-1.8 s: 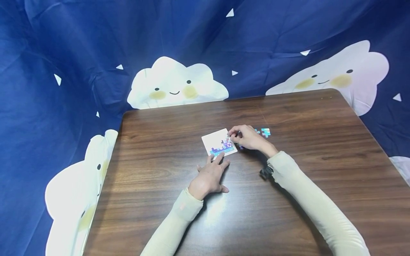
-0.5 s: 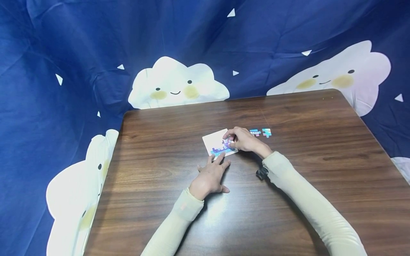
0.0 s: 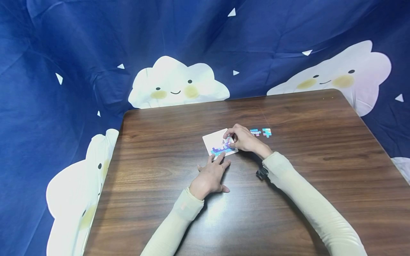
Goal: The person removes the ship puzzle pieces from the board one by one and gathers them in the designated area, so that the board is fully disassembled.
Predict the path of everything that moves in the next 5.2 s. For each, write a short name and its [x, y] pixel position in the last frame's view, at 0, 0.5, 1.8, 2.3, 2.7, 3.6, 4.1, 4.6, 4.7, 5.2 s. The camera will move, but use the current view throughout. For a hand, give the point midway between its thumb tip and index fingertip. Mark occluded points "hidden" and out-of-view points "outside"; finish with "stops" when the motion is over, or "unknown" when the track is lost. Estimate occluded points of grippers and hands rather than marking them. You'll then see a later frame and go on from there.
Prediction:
purple and pink edge puzzle piece: [227, 142] [228, 141] [249, 138] [265, 140] [269, 142] stops
right hand: [231, 142] [232, 142] [256, 135] [267, 138] [272, 140] [274, 141] [272, 138] [256, 136] [251, 137] [233, 136]

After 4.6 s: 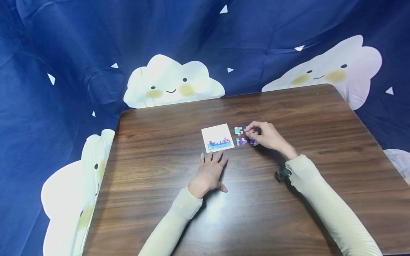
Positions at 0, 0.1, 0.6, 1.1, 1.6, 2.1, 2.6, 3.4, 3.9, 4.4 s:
right hand: [251, 133] [246, 133] [229, 134] [224, 135] [220, 139] [219, 140] [220, 140] [219, 138] [218, 138] [223, 136]

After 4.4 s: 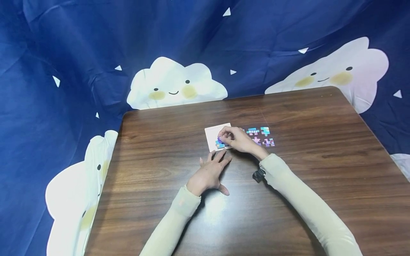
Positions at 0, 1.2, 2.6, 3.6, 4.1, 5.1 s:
blue and turquoise corner puzzle piece: [220, 144] [245, 149] [245, 156] stops
right hand: [225, 138] [250, 145] [248, 151] [233, 135] [228, 138] [228, 140]

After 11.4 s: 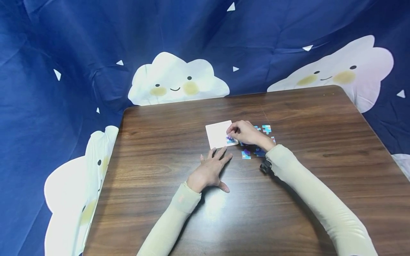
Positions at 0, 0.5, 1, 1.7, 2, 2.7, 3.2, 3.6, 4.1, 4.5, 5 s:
blue and purple corner puzzle piece: [230, 139] [230, 140] [230, 139] [231, 139] [231, 139] [246, 140] [259, 142] [269, 144] [275, 150] stops
right hand: [233, 134] [234, 135] [234, 134] [235, 134] [236, 134] [250, 136] [263, 138] [272, 140] [280, 145] [280, 147] [281, 149]

